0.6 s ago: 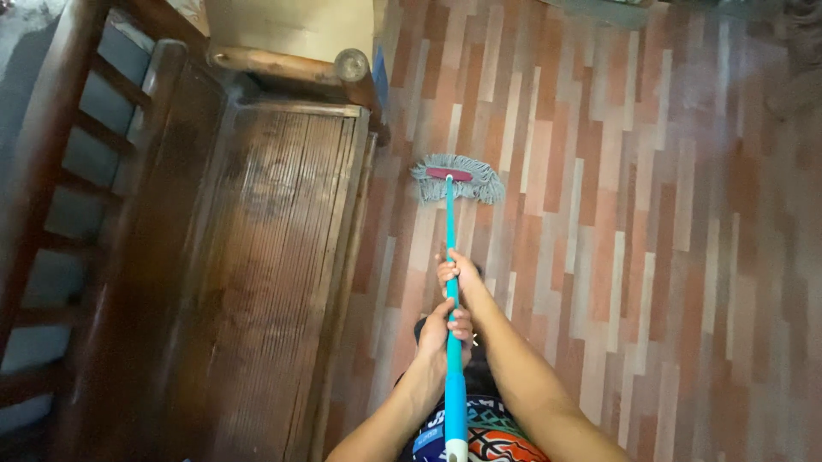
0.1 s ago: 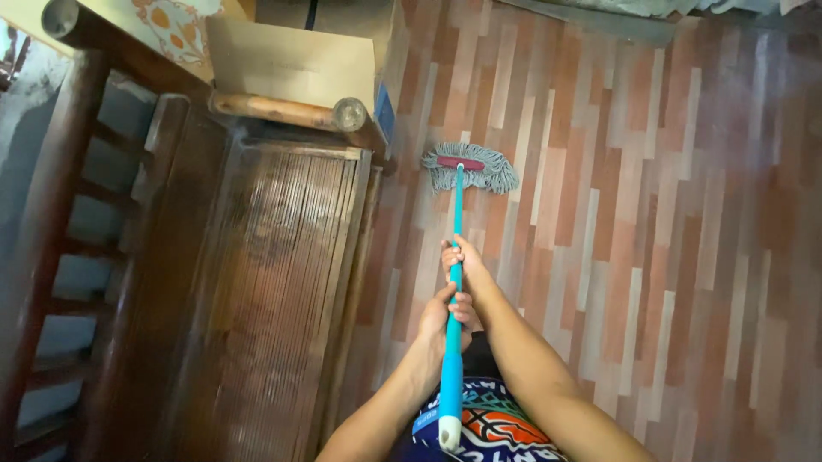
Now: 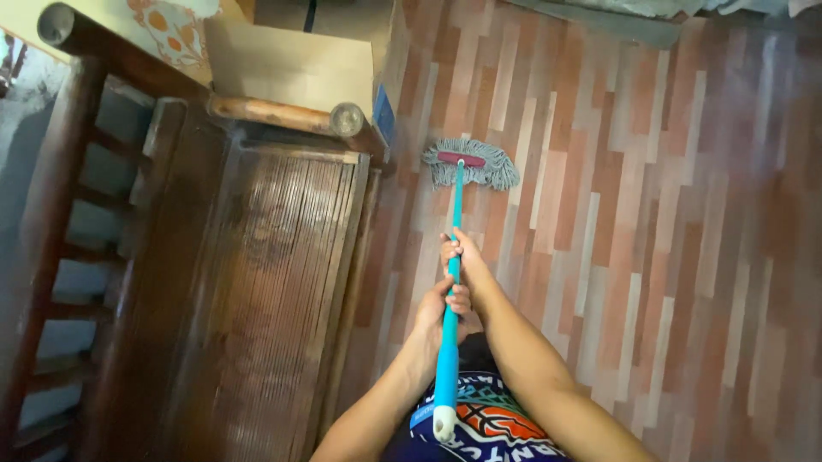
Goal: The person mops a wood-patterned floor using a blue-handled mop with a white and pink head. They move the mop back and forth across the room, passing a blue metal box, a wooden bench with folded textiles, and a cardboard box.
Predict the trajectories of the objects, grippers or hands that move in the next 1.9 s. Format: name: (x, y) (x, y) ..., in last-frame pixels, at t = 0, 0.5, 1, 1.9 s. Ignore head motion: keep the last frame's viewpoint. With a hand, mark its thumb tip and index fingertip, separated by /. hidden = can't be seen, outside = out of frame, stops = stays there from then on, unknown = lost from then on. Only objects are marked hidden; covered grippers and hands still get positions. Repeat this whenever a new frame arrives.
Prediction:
blue-handled string mop: (453, 272) (455, 268) (467, 277) (465, 293)
left hand: (455, 278)/(457, 288) (457, 273)/(461, 282) (467, 278)/(482, 273) (492, 297)/(475, 309)
right hand: (453, 227)/(438, 231) (456, 227)/(444, 229) (457, 239)/(448, 243) (450, 252)/(455, 253)

